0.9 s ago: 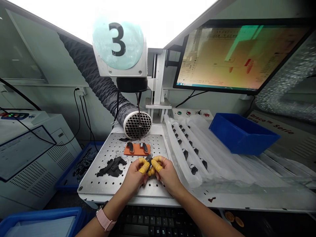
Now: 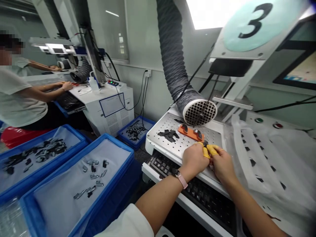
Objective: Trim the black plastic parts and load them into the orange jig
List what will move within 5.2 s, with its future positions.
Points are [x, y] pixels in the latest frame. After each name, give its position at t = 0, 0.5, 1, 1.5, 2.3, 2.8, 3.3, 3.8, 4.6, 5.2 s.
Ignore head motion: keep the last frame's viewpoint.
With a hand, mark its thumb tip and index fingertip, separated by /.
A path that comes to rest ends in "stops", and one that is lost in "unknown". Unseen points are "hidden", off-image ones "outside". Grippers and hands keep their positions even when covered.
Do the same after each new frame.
left hand: [206, 153]/[204, 152] [205, 153]/[204, 152] [203, 153]/[204, 155] [202, 150]/[204, 152] [212, 149]/[208, 151] stops

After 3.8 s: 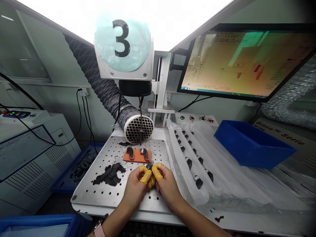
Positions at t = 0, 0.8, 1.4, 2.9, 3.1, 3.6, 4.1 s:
black plastic part: [150, 166] [150, 166] [150, 166] [149, 166] [148, 166] [145, 163] [144, 157]
left hand: [154, 172]/[150, 178] [154, 171]/[150, 178] [154, 171]/[150, 178] [153, 172]/[150, 177] [151, 170]/[149, 176] [148, 169]/[147, 174] [142, 164]/[143, 162]
right hand: [151, 168]/[153, 173] [152, 168]/[153, 173] [152, 167]/[152, 173] [151, 168]/[153, 174] [152, 168]/[153, 174] [150, 166]/[150, 169] [146, 154]/[145, 154]

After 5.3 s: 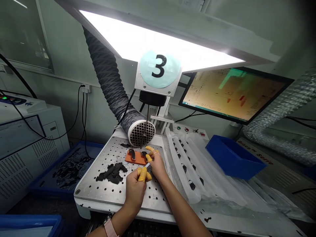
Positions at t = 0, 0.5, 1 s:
left hand: [147, 170]/[149, 179] [146, 168]/[147, 178] [144, 169]/[141, 178]

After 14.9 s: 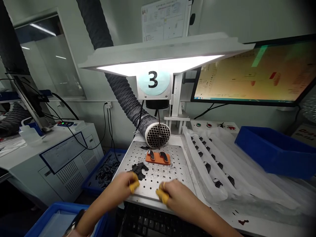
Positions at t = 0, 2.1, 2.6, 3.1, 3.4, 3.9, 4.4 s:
black plastic part: hidden [158, 173] [158, 174] [172, 165] [172, 168] stops
right hand: [161, 192]/[167, 203] [163, 177]/[161, 180] [163, 178]/[162, 181] [171, 163]/[172, 168] [175, 163]/[174, 171] [172, 163]/[174, 172] [173, 163]/[173, 173]

